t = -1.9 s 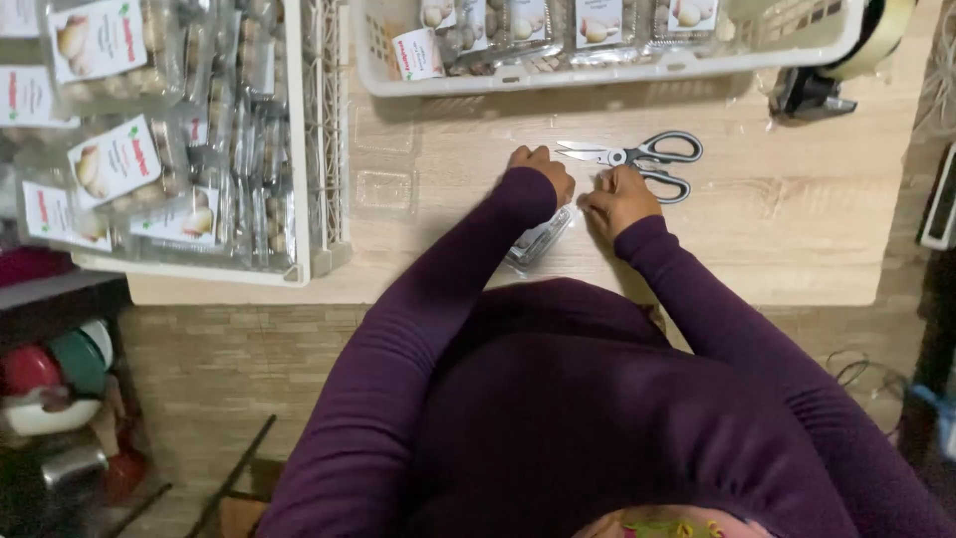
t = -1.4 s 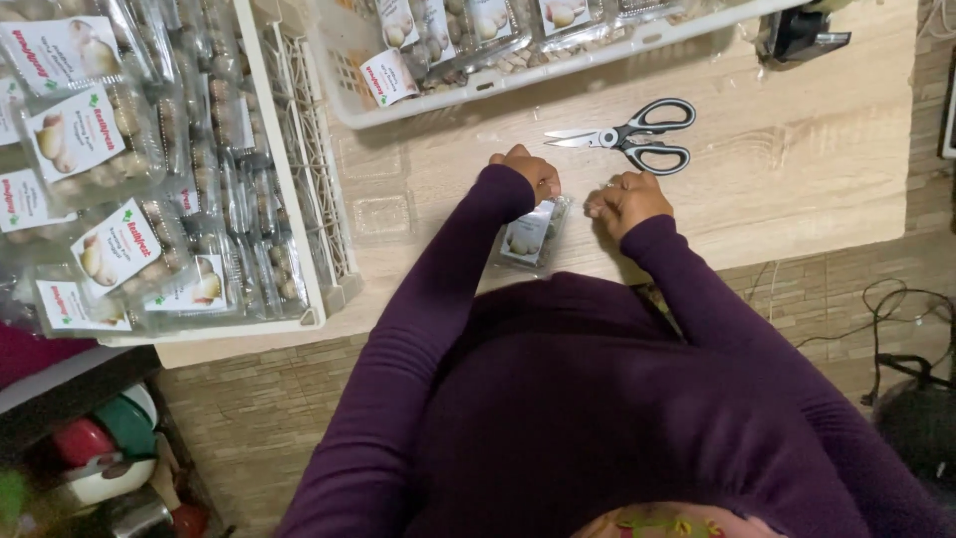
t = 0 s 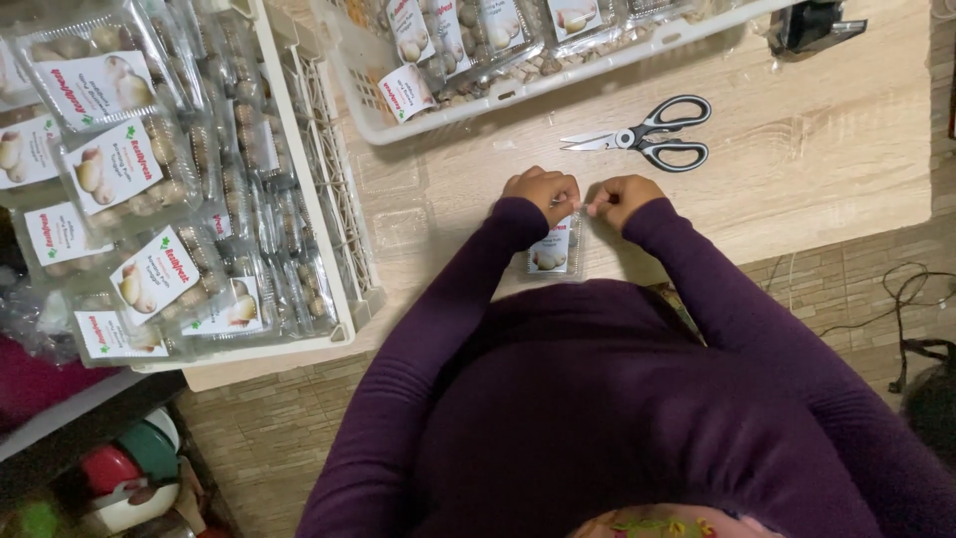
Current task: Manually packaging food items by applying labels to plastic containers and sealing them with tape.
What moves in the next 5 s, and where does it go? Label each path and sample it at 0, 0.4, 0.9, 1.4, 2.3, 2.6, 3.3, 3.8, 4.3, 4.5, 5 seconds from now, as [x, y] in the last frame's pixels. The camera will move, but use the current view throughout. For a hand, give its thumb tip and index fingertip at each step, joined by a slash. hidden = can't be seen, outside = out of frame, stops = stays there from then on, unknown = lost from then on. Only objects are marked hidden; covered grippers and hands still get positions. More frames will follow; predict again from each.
labeled clear plastic garlic container: [553, 242] [559, 242] [536, 214] [543, 209] [548, 204] [551, 182] [538, 188] [537, 198] [550, 204] [551, 207] [547, 193]
strip of clear tape: [583, 206] [593, 219] [616, 215] [616, 184] [586, 175] [624, 181] [610, 162] [589, 168] [597, 173] stops
left hand: [573, 205]/[571, 207] [559, 200]/[554, 201] [503, 179]/[504, 179] [496, 182]/[493, 152] [568, 162]/[570, 171] [532, 139]/[536, 145] [504, 164]/[512, 162] [506, 165]/[513, 168] [521, 166]/[525, 168] [518, 174]/[525, 177] [583, 189]/[577, 194]
right hand: [594, 207]/[593, 213] [603, 220]/[597, 223] [656, 226]/[656, 230] [655, 193]/[645, 191] [602, 184]/[601, 186] [667, 196]/[659, 198] [659, 176]/[652, 159] [611, 168]/[609, 176] [618, 169]/[624, 181] [610, 170]/[612, 182] [603, 174]/[608, 183]

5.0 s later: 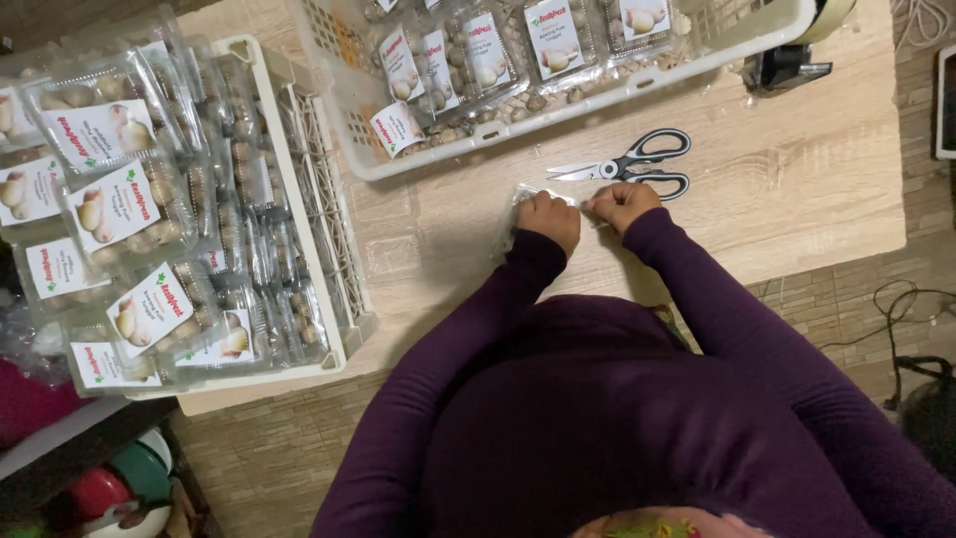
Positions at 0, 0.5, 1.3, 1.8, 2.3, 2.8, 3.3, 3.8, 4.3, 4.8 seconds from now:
labeled clear plastic garlic container: [535, 221] [521, 230] stops
strip of clear tape: [583, 206] [604, 186] [629, 183] [752, 155] [872, 140] [888, 124] [918, 111] [929, 98] hidden hidden
left hand: [568, 218]/[563, 224] [549, 241]/[550, 252] [622, 167]/[632, 160] [767, 178]/[764, 165] [858, 141]/[870, 154] [862, 105]/[860, 106] [906, 109]/[889, 110] [805, 110]/[895, 123] [714, 226]/[720, 215] [763, 160]/[740, 144]
right hand: [587, 205]/[591, 214] [605, 181]/[608, 184] [632, 200]/[624, 177] [749, 141]/[745, 125] [897, 137]/[903, 123] [923, 152]/[933, 112] [946, 96]/[927, 97] outside/[925, 101] outside outside

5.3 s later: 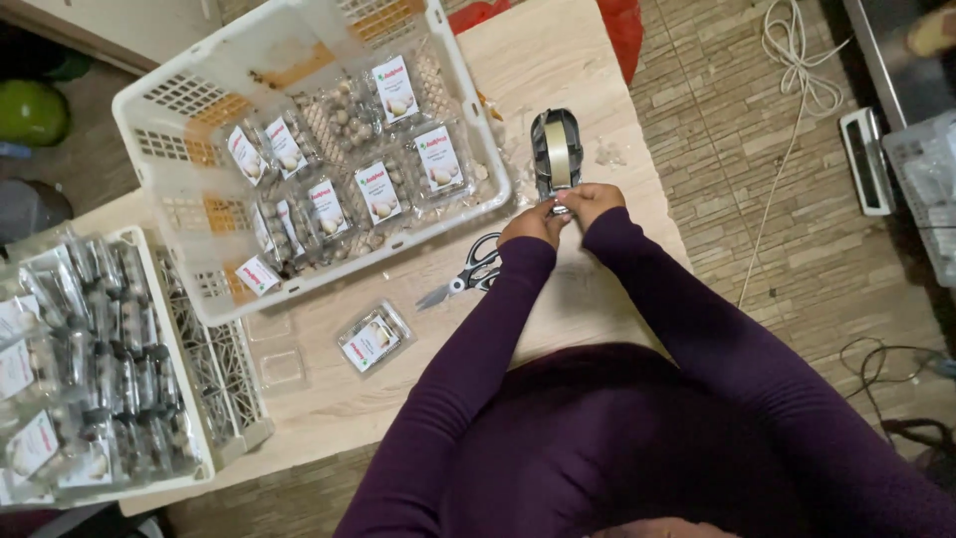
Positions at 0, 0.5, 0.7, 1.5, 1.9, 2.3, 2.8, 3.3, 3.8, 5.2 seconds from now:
strip of clear tape: hidden [569, 230] [572, 240] [576, 246] [567, 253] [578, 265] [439, 314] [329, 319] [339, 307] [365, 311]
left hand: [567, 217]/[558, 204] [559, 215]/[557, 197] [559, 215]/[557, 197] [575, 216]/[572, 213] [555, 223]/[559, 223] [569, 234]/[570, 231] [415, 302]/[404, 300] [301, 327]/[300, 331] [319, 319]/[307, 309] [343, 327]/[342, 319]
right hand: [555, 195]/[556, 196] [573, 254]/[573, 258] [579, 273]/[578, 281] [591, 274]/[585, 273] [579, 279]/[575, 283] [595, 292]/[592, 290] [467, 322]/[468, 317] [358, 313]/[361, 309] [368, 298]/[373, 298] [392, 305]/[388, 292]

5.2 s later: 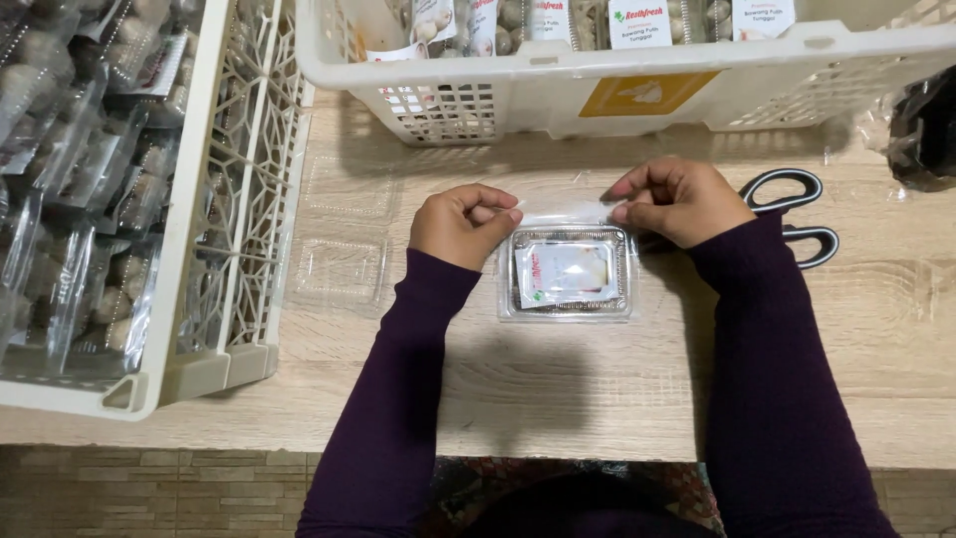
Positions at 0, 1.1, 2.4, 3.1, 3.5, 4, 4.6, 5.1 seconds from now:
labeled clear plastic garlic container: [566, 272] [571, 271] [548, 251] [557, 254] [547, 257] [549, 264] [552, 256] [598, 252]
left hand: [515, 225]/[516, 212] [512, 225]/[488, 183] [496, 195]/[453, 154] [565, 253]/[546, 203] [565, 261]/[538, 198] [527, 222]/[524, 212] [513, 196]/[507, 186] [602, 290]/[636, 265]
right hand: [615, 219]/[610, 197] [612, 217]/[613, 190] [691, 192]/[691, 174] [561, 210]/[559, 203] [560, 211]/[553, 198] [580, 211]/[574, 201] [596, 179]/[605, 183] outside

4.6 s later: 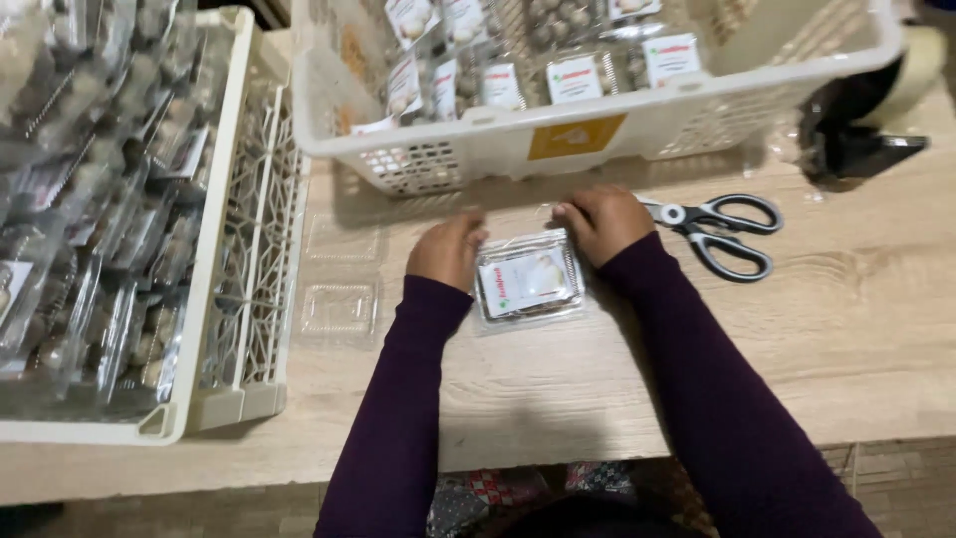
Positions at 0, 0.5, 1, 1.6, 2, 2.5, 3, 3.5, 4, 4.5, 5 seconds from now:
labeled clear plastic garlic container: [527, 278] [559, 267] [550, 251] stops
strip of clear tape: hidden hidden hidden [939, 214] [883, 219] [895, 220] outside outside [955, 221] [935, 220] outside
left hand: [485, 228]/[481, 222] [568, 299]/[592, 274] [892, 170]/[858, 155] [903, 173]/[877, 156] [918, 164]/[880, 172] [892, 137]/[871, 150] [929, 140]/[940, 117] [911, 117]/[918, 86] [938, 144]/[947, 89] [910, 146]/[943, 94] outside
right hand: [555, 208]/[564, 211] outside [881, 114]/[874, 124] outside/[938, 252] [873, 255]/[855, 261] [896, 260]/[874, 266] outside outside [949, 254]/[934, 293] [954, 263]/[947, 294] outside

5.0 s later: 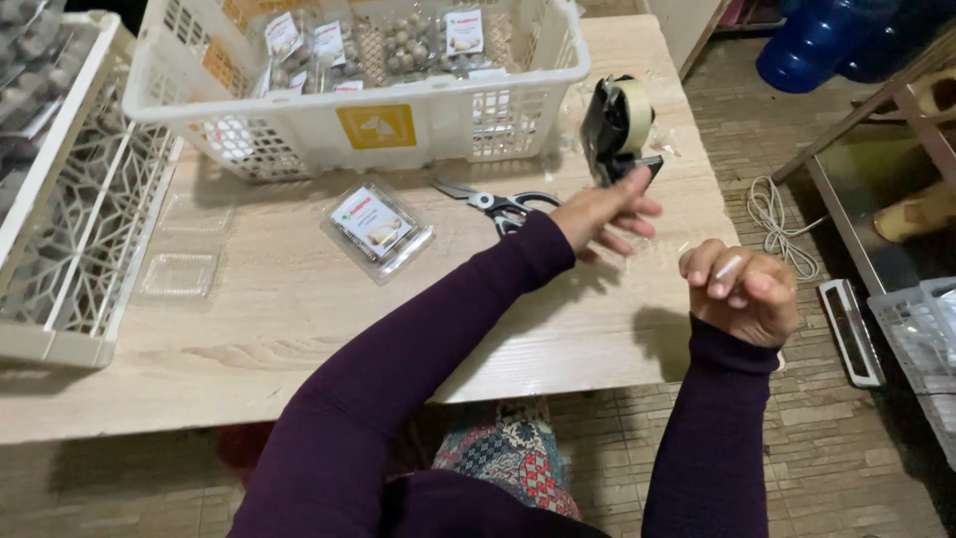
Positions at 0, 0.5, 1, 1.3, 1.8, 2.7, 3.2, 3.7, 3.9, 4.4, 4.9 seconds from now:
labeled clear plastic garlic container: [376, 227] [376, 227] [376, 227] [376, 227] [376, 227] [376, 227] [376, 227] [371, 210] stops
strip of clear tape: [684, 248] [565, 288] [423, 290] [379, 279] [374, 262] [370, 253] [369, 252] [363, 248] [363, 244] [367, 248] [373, 256]
left hand: [639, 166]/[662, 211] [541, 273]/[540, 261] [391, 271]/[385, 267] [347, 280]/[340, 276] [332, 269]/[309, 236] [328, 257]/[300, 221] [328, 257]/[301, 222] [328, 256]/[288, 210] [325, 248]/[285, 206] [337, 250]/[302, 212] [336, 243]/[324, 199]
right hand: [747, 278]/[738, 308] [591, 295]/[591, 312] [465, 282]/[464, 279] [421, 284]/[415, 244] [418, 261]/[413, 232] [415, 253]/[418, 228] [406, 251]/[412, 228] [396, 250]/[405, 224] [400, 247]/[407, 215] [394, 249]/[404, 206] [415, 241]/[413, 220]

